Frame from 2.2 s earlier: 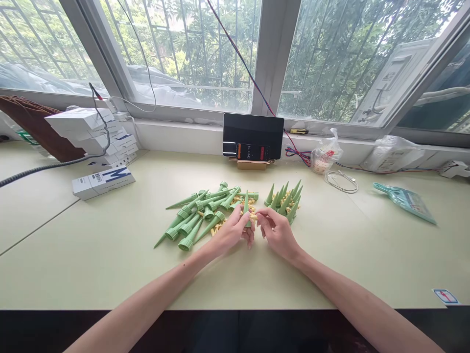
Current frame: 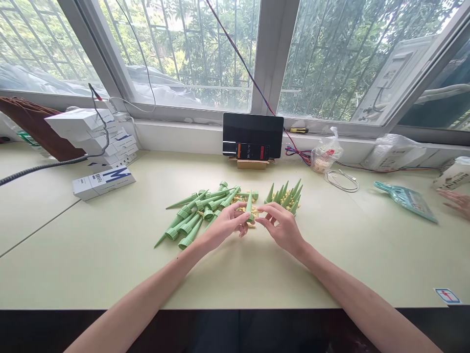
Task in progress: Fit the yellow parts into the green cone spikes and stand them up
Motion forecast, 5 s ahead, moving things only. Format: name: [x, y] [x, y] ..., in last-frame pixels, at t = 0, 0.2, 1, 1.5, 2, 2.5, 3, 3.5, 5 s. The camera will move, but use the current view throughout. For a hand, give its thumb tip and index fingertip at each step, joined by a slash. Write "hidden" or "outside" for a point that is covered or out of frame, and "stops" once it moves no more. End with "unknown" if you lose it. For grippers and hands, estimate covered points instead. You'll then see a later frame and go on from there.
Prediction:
left hand: [252, 212]/[252, 208] [255, 216]/[254, 215] [255, 221]/[254, 217] [255, 222]/[252, 219] [258, 227]/[255, 223] [259, 226]/[256, 220] [258, 220]/[258, 215] [259, 224]/[255, 219] [256, 222]/[258, 212]
right hand: [258, 218]/[255, 213] [259, 218]/[255, 214] [260, 219]/[256, 218] [259, 221]/[257, 221] [260, 217]/[265, 229] [260, 215]/[264, 226] [259, 218]/[254, 213] [258, 220]/[257, 224] [260, 216]/[262, 228]

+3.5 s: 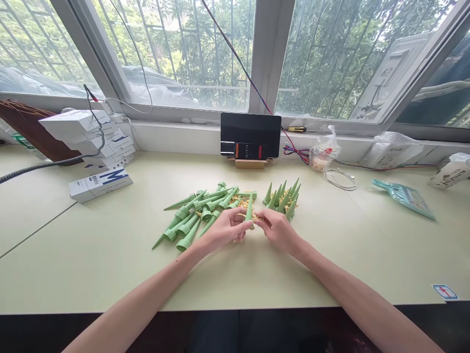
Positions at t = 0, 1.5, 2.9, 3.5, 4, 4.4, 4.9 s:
right hand: [256, 220]/[256, 224] [258, 216]/[261, 228] [259, 216]/[264, 228] [258, 213]/[264, 227] [257, 213]/[257, 219] [255, 219]/[255, 218] [256, 219]/[258, 228]

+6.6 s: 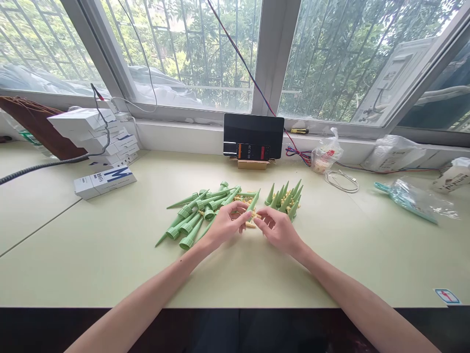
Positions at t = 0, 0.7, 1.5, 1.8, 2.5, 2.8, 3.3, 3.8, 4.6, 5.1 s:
left hand: [253, 212]/[251, 211] [254, 215]/[254, 212] [256, 221]/[256, 214] [256, 222]/[256, 215] [254, 213]/[253, 209] [254, 214]/[254, 211] [254, 219]/[253, 212] [254, 220]/[255, 212] [253, 211]/[253, 212] [255, 216]/[255, 216]
right hand: [255, 219]/[256, 220] [259, 218]/[260, 225] [262, 210]/[265, 227] [261, 212]/[266, 228] [259, 215]/[257, 213] [260, 215]/[258, 219] [259, 216]/[262, 226] [259, 213]/[266, 226] [258, 215]/[256, 219] [259, 217]/[260, 227]

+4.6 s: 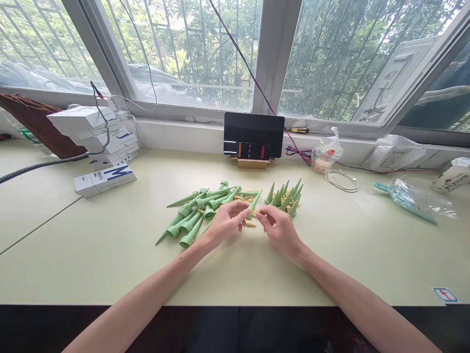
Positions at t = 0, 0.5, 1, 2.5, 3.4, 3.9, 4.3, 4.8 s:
right hand: [258, 214]/[256, 218] [259, 216]/[260, 225] [259, 212]/[263, 224] [255, 218]/[255, 221] [257, 217]/[265, 229] [257, 215]/[258, 228] [256, 215]/[255, 219] [257, 217]/[260, 228]

